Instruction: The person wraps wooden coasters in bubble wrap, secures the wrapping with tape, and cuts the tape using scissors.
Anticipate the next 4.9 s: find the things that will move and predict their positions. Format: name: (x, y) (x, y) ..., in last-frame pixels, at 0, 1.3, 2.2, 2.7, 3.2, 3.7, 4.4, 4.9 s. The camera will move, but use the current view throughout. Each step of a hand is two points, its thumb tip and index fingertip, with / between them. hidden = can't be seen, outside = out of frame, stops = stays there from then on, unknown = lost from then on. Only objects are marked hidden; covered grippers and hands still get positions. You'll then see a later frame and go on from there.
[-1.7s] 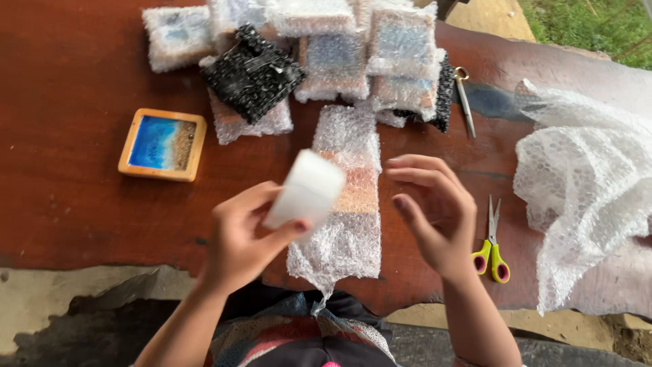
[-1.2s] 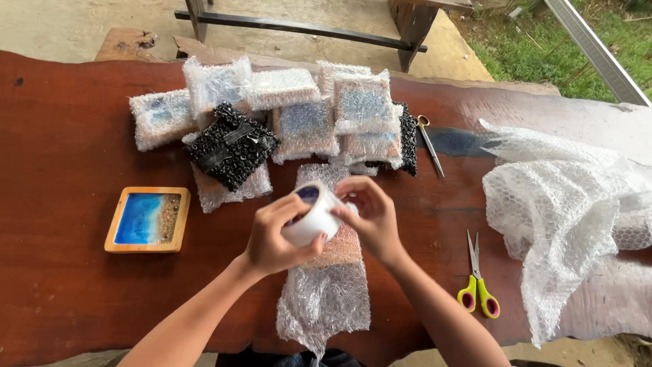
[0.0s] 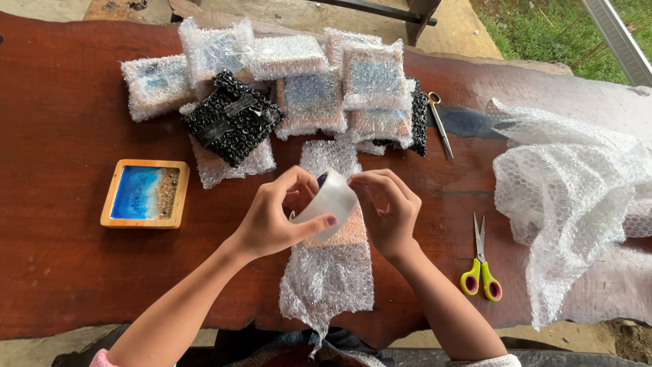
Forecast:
roll of clear tape: (328, 206) (335, 206) (331, 206) (329, 207) (328, 209) (328, 210) (332, 209) (236, 220)
yellow-handled scissors: (480, 261) (480, 261) (465, 257) (435, 218) (383, 201) (383, 204) (453, 221) (448, 223)
strip of clear tape: hidden hidden hidden hidden (346, 182) (346, 178) (344, 150) (300, 185)
left hand: (332, 224)/(319, 194) (339, 218)/(348, 182) (337, 220)/(339, 174) (335, 223)/(337, 176) (337, 227)/(338, 177) (338, 232)/(339, 177) (334, 239)/(326, 156) (250, 257)/(305, 227)
right hand: (353, 179)/(354, 176) (359, 168)/(361, 150) (470, 278)/(481, 263) (422, 265)/(431, 226) (386, 253)/(392, 206) (412, 233)/(399, 222) (455, 249)/(472, 227) (428, 226)/(445, 191)

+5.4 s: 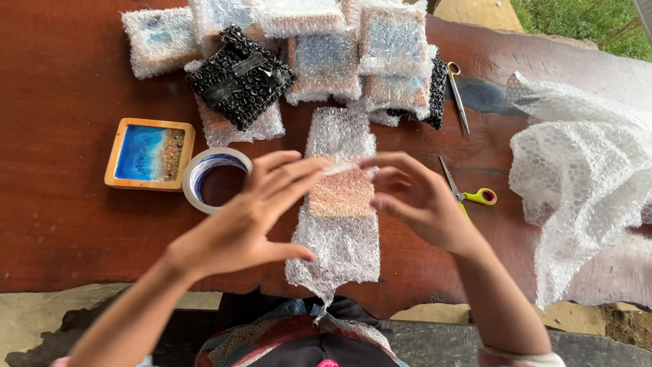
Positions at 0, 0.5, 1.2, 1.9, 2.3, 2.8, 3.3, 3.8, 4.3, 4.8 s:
wooden coaster in clear bubble wrap: (339, 194) (339, 194) (342, 190) (349, 188) (351, 187) (347, 192) (338, 184) stops
strip of clear tape: (342, 167) (357, 176) (381, 175) (384, 178) (384, 181) (386, 183) (391, 177) (390, 175) (390, 176) (433, 141)
left hand: (313, 260)/(325, 171) (335, 242)/(352, 189) (314, 226)/(305, 196) (323, 240)/(320, 201) (325, 245)/(326, 201) (322, 237)/(314, 193) (317, 211)/(296, 180) (322, 221)/(299, 190) (320, 223)/(299, 188) (318, 202)/(302, 186)
right hand: (368, 205)/(365, 166) (359, 189)/(361, 171) (371, 217)/(412, 170) (386, 213)/(409, 170) (385, 213)/(406, 171) (387, 216)/(406, 173) (379, 221)/(408, 173) (365, 225)/(404, 175) (361, 228)/(402, 178) (394, 188)/(447, 142)

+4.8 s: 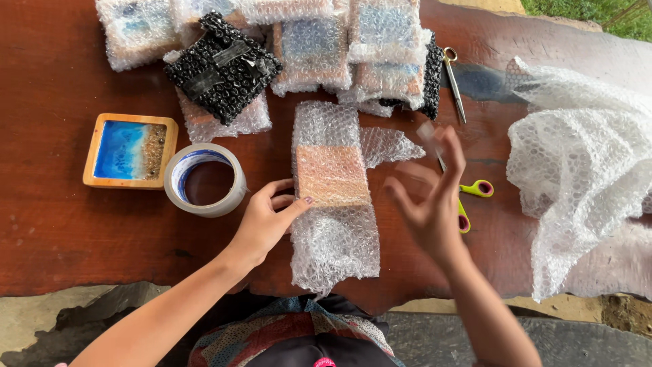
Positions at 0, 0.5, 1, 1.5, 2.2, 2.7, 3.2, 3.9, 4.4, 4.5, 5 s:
wooden coaster in clear bubble wrap: (332, 180) (337, 180) (337, 189) (340, 191) (340, 190) (337, 187) (335, 188) (335, 190) (332, 188) stops
strip of clear tape: (428, 136) (423, 108) hidden hidden (431, 107) (441, 110) (384, 184) (390, 210) (385, 217) (382, 225) (402, 152)
small bubble wrap scrap: (389, 146) (388, 143) (333, 182) (349, 167) (346, 164) (338, 157) hidden hidden hidden hidden hidden
left hand: (310, 200)/(294, 183) (318, 212)/(289, 182) (319, 226)/(296, 189) (320, 194)/(317, 164) (318, 199)/(315, 165) (318, 197)/(315, 164) (319, 198)/(339, 175) (295, 243)/(337, 205) (313, 222)/(329, 198) (315, 220)/(327, 199) (319, 206)/(312, 198)
right hand: (387, 184)/(443, 136) (386, 134)/(438, 93) (341, 161)/(367, 126) (399, 133)/(404, 119) (437, 111)/(439, 108) (460, 117)/(458, 118) (402, 192)/(395, 179) (384, 228)/(398, 199) (362, 228)/(395, 202) (358, 233)/(394, 208) (360, 196)/(409, 155)

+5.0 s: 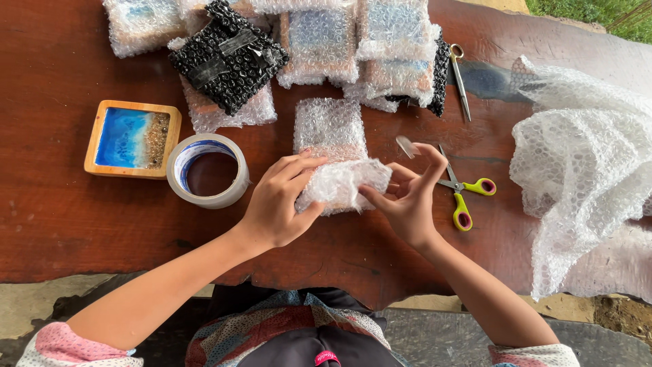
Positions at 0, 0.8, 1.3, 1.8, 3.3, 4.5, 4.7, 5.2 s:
strip of clear tape: (407, 147) (417, 157) (410, 189) (412, 152) (379, 140) (333, 106) (327, 105) (339, 118)
left hand: (322, 199)/(315, 191) (324, 223)/(330, 192) (326, 226)/(325, 215) (327, 207)/(322, 188) (330, 196)/(338, 181) (329, 195)/(342, 187) stops
right hand: (364, 190)/(414, 150) (366, 197)/(423, 157) (367, 213)/(415, 183) (366, 192)/(415, 153) (349, 169)/(391, 140) (321, 151)/(342, 103) (317, 149)/(336, 104) (337, 170)/(352, 116)

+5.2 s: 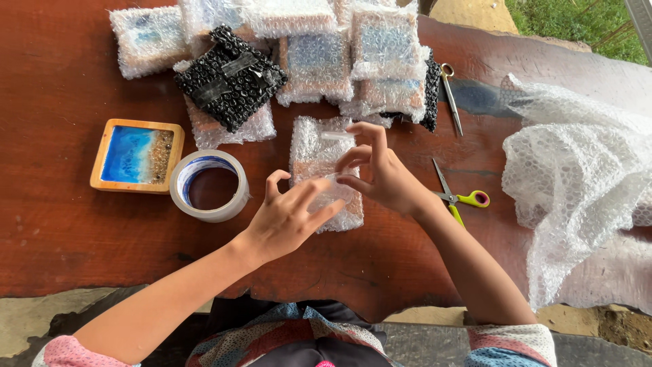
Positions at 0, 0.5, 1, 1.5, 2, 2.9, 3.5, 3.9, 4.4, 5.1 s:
strip of clear tape: (336, 135) (331, 133) (340, 117) (332, 154) (334, 166) (333, 161) hidden hidden hidden hidden
left hand: (329, 208)/(341, 200) (327, 209)/(332, 188) (323, 211)/(335, 190) (323, 212)/(337, 192) (322, 213)/(335, 194) (323, 213)/(337, 193) (324, 214)/(335, 193) (324, 211)/(333, 183) stops
right hand: (335, 183)/(349, 132) (332, 166)/(342, 130) (333, 166)/(354, 116) (341, 151)/(340, 150) (334, 157)/(330, 158) (326, 176)/(334, 156) (327, 160)/(341, 146) (334, 155)/(345, 147) (338, 170)/(324, 151) (330, 183)/(320, 142)

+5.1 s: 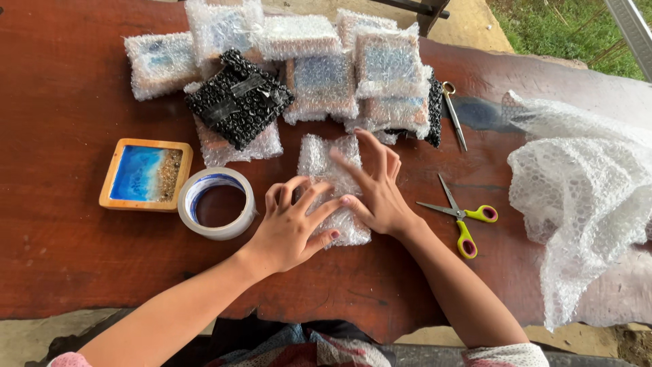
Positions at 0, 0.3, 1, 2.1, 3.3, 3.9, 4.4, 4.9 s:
wooden coaster in clear bubble wrap: (333, 198) (334, 201) (348, 182) (347, 204) (336, 211) stops
left hand: (337, 233)/(342, 200) (336, 235)/(342, 198) (362, 205)/(311, 131) (343, 191)/(337, 183) (333, 187)/(329, 173) (325, 198)/(338, 184) (343, 236)/(343, 204) (345, 273)/(336, 204)
right hand: (338, 199)/(327, 159) (351, 171)/(358, 155) (369, 166)/(383, 156) (360, 183)/(366, 187) (360, 193)/(349, 183) (364, 190)/(360, 197) (369, 228)/(344, 199) (323, 262)/(341, 201)

